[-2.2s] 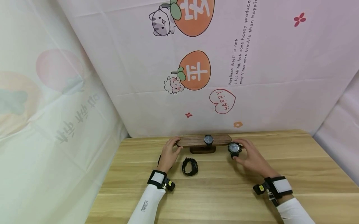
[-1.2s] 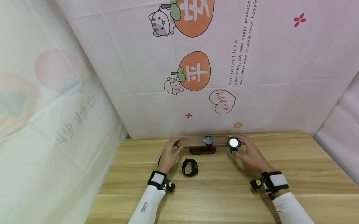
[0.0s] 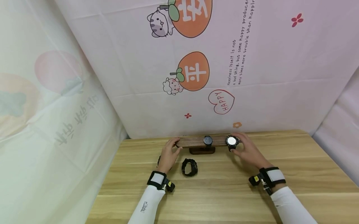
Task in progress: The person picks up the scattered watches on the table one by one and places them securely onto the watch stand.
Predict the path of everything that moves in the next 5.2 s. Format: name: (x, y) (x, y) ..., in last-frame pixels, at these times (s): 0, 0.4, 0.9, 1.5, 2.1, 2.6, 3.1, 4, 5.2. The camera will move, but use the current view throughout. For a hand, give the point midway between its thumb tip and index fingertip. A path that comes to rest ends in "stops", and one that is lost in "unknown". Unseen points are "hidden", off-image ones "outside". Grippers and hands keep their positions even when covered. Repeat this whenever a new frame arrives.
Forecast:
black round-faced sports watch: (232, 142) (231, 141) (229, 141) (227, 141) (225, 141) (223, 140) (221, 140) stops
right hand: (235, 142) (234, 142) (232, 141) (230, 141) (228, 141) (226, 141) (224, 141) stops

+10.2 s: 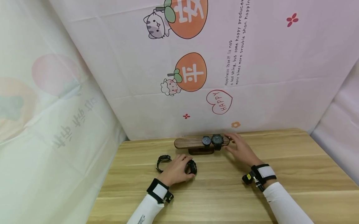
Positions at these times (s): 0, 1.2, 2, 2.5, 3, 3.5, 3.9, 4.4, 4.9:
chunky black sports watch: (191, 167) (188, 164) (183, 159) (179, 156) (176, 155) (173, 153) (171, 150) (171, 147) (171, 146)
left hand: (197, 167) (194, 163) (188, 158) (184, 155) (181, 154) (178, 152) (177, 149) (176, 146) (176, 145)

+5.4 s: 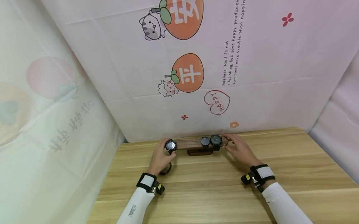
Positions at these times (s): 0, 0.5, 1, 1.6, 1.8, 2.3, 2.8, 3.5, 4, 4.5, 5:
chunky black sports watch: (171, 146) (173, 146) (174, 145) (177, 144) (178, 145) (179, 144) (180, 144) (182, 144) (186, 143) (188, 143) (190, 142)
left hand: (175, 145) (177, 145) (179, 144) (182, 143) (182, 144) (183, 144) (184, 144) (187, 144) (189, 143) (192, 143) (193, 142)

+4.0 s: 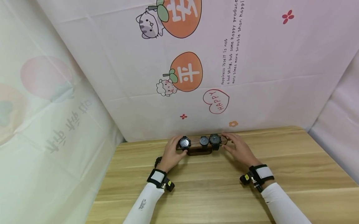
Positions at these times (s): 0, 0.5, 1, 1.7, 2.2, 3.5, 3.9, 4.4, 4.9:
chunky black sports watch: (185, 143) (187, 143) (189, 142) (191, 142) stops
left hand: (188, 143) (191, 143) (192, 142) (195, 142) (197, 142) (192, 142) (187, 144) (182, 150) (176, 153)

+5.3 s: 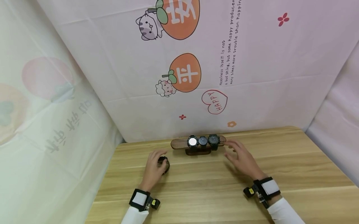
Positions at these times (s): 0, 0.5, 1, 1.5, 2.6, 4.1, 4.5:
black watch with slim strap: (163, 164) (163, 164) (162, 165) (166, 166) (178, 168) (194, 172) (196, 171)
left hand: (170, 156) (166, 157) (163, 160) (166, 163) (178, 164) (196, 165) (197, 165)
right hand: (228, 148) (226, 151) (226, 152) (224, 153) (222, 156) (211, 164) (209, 165)

